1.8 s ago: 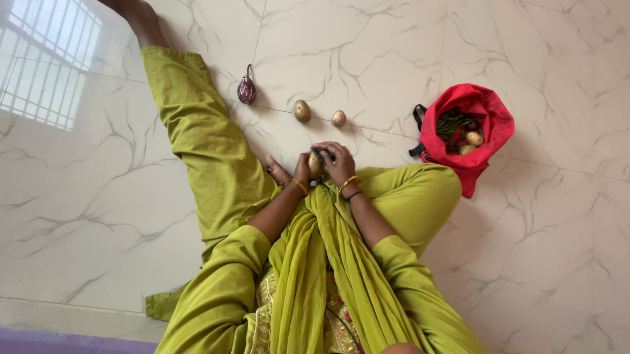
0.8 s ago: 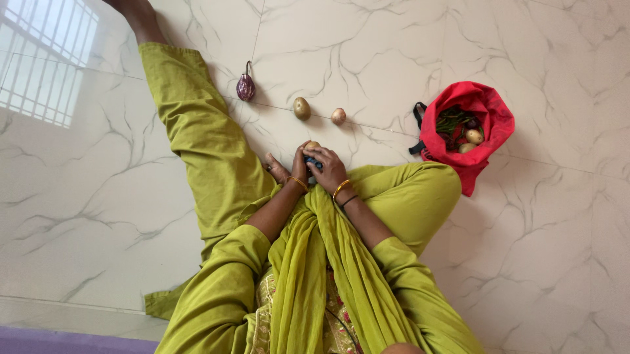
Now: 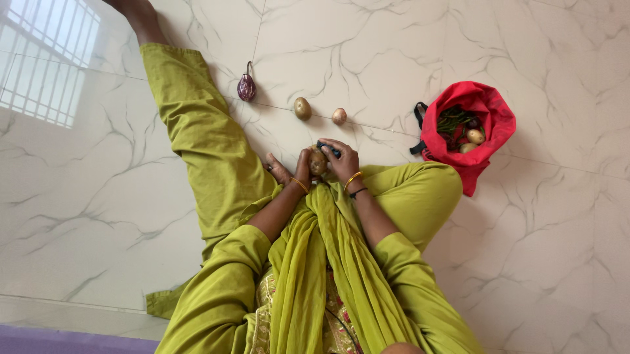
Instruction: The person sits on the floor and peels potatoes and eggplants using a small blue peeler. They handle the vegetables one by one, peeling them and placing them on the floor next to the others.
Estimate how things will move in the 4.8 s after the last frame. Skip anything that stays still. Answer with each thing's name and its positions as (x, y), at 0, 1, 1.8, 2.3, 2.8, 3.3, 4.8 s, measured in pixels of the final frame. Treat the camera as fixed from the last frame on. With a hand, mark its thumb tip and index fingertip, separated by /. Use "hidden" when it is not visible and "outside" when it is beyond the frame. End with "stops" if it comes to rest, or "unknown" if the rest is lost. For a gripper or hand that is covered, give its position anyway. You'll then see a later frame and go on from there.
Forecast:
large oval potato: (317, 161) (315, 160) (308, 151) (305, 146) (297, 151) (298, 150) (309, 164)
small blue peeler: (329, 148) (327, 150) (313, 158) (307, 159) (303, 168) (303, 168) (316, 156)
left hand: (306, 148)/(318, 153) (308, 147)/(322, 152) (295, 144)/(306, 143) (287, 140)/(305, 140) (274, 143)/(297, 142) (284, 144)/(304, 146) (297, 147)/(309, 142)
right hand: (321, 149)/(320, 140) (322, 149)/(319, 140) (312, 160)/(306, 150) (308, 161)/(302, 152) (301, 169)/(294, 159) (302, 170)/(295, 160) (313, 156)/(308, 147)

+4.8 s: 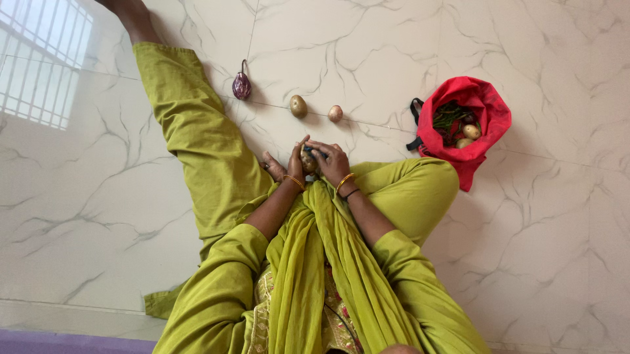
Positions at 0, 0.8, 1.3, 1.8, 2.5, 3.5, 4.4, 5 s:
large oval potato: (308, 159) (304, 149) (302, 152) (309, 160) (300, 148) (311, 136) (316, 105) (316, 105)
small blue peeler: (315, 151) (304, 157) (305, 158) (312, 151) (306, 156) (321, 135) (344, 93) (349, 120)
left hand: (296, 142)/(308, 136) (292, 142)/(313, 148) (295, 140)/(306, 145) (301, 140)/(310, 144) (284, 142)/(295, 142) (298, 134)/(292, 130) (300, 130)/(284, 118) (307, 126)/(311, 113)
right hand: (312, 151)/(307, 142) (306, 158)/(298, 147) (307, 159)/(301, 150) (312, 150)/(306, 141) (310, 160)/(302, 149) (306, 153)/(314, 120) (331, 92)/(336, 83) (340, 128)/(345, 111)

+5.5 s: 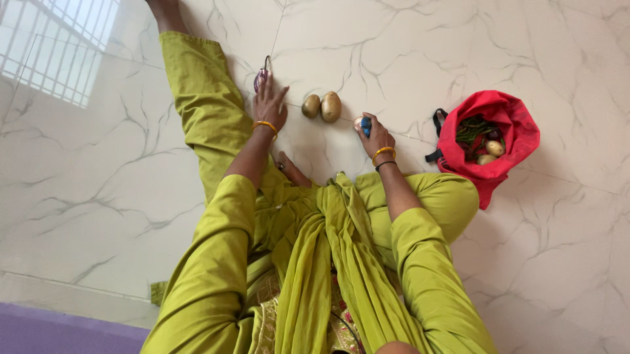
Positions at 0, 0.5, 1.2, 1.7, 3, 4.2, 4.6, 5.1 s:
small blue peeler: (366, 125) (480, 134) hidden hidden (383, 158) (330, 152) (325, 150) (325, 155)
purple eggplant with a thin stem: hidden hidden hidden (476, 145) (383, 137) (327, 163) (320, 157) (319, 161)
left hand: (282, 107)/(287, 87) (265, 106)/(270, 84) (341, 155)/(330, 128) (340, 162)/(330, 137) (317, 173)/(307, 174) (321, 145)/(329, 155) (309, 141)/(320, 152) (309, 144)/(322, 151)
right hand: (357, 128)/(366, 113) (479, 129)/(483, 114) (455, 158)/(483, 142) (462, 142)/(492, 138) (394, 136)/(387, 130) (331, 151)/(322, 138) (319, 156)/(318, 149) (321, 154)/(320, 148)

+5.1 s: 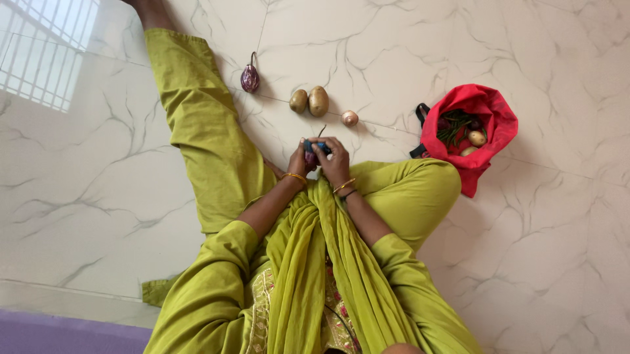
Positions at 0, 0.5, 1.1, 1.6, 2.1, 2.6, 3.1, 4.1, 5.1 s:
small blue peeler: (317, 148) (324, 142) (326, 141) (317, 151) (321, 150) (318, 153) (323, 145) (335, 137) (326, 143)
left hand: (300, 139)/(315, 146) (307, 137)/(317, 146) (309, 139)/(320, 147) (301, 135)/(309, 131) (306, 135)/(311, 138) (302, 134)/(302, 139) (306, 138)/(316, 147) (322, 147)/(324, 149) (307, 143)/(320, 154)
right hand: (313, 147)/(312, 141) (320, 143)/(321, 137) (322, 143)/(323, 136) (315, 154)/(315, 146) (316, 154)/(318, 146) (314, 156)/(314, 148) (322, 149)/(321, 141) (333, 139)/(334, 130) (324, 146)/(324, 138)

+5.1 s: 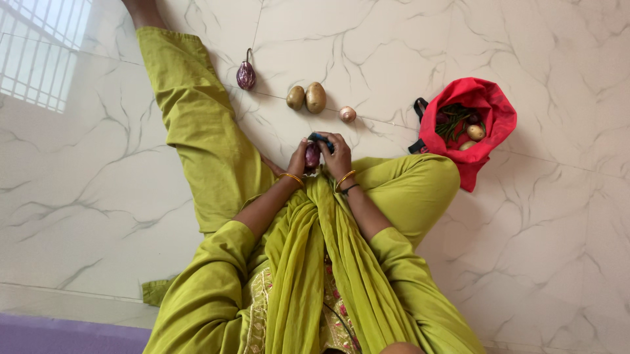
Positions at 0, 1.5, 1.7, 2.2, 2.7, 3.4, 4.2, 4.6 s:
small blue peeler: (322, 140) (314, 146) (324, 142) (319, 140) (309, 148) (321, 138) (323, 139) (314, 148)
purple eggplant with a thin stem: (312, 154) (299, 144) (315, 157) (311, 155) (304, 147) (310, 149) (316, 157) (302, 149)
left hand: (303, 139)/(316, 151) (290, 133)/(301, 144) (309, 139)/(315, 153) (300, 137)/(314, 149) (295, 133)/(309, 139) (300, 136)/(314, 146) (306, 139)/(317, 149) (290, 135)/(301, 133)
right hand: (320, 142)/(319, 134) (314, 154)/(309, 142) (323, 145)/(316, 131) (320, 142)/(314, 132) (314, 152)/(305, 140) (322, 140)/(314, 127) (321, 139)/(316, 129) (316, 152)/(309, 140)

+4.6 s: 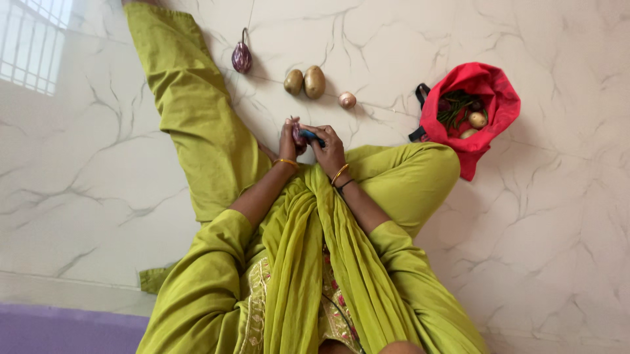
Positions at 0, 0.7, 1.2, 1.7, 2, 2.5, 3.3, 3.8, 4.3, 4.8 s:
small blue peeler: (311, 136) (318, 130) (301, 133) (311, 136) (322, 126) (321, 128) (312, 141) (314, 133) (309, 142) (316, 136)
purple eggplant with a thin stem: (298, 136) (305, 139) (300, 135) (299, 140) (311, 141) (307, 137) (294, 127) (295, 135) (292, 134) (300, 135)
left hand: (287, 121)/(298, 120) (296, 126)/(287, 123) (289, 123)/(304, 134) (290, 121)/(303, 131) (305, 123)/(315, 132) (301, 124)/(308, 129) (292, 115)/(297, 117) (284, 119)/(297, 119) (277, 115)/(294, 124) (296, 120)/(296, 127)
right hand: (313, 139)/(306, 127) (316, 131)/(310, 120) (308, 133)/(304, 121) (312, 135)/(308, 127) (320, 123)/(316, 117) (320, 124)/(317, 119) (310, 138)/(309, 132) (309, 137)/(306, 131) (305, 140)/(303, 133) (314, 134)/(311, 127)

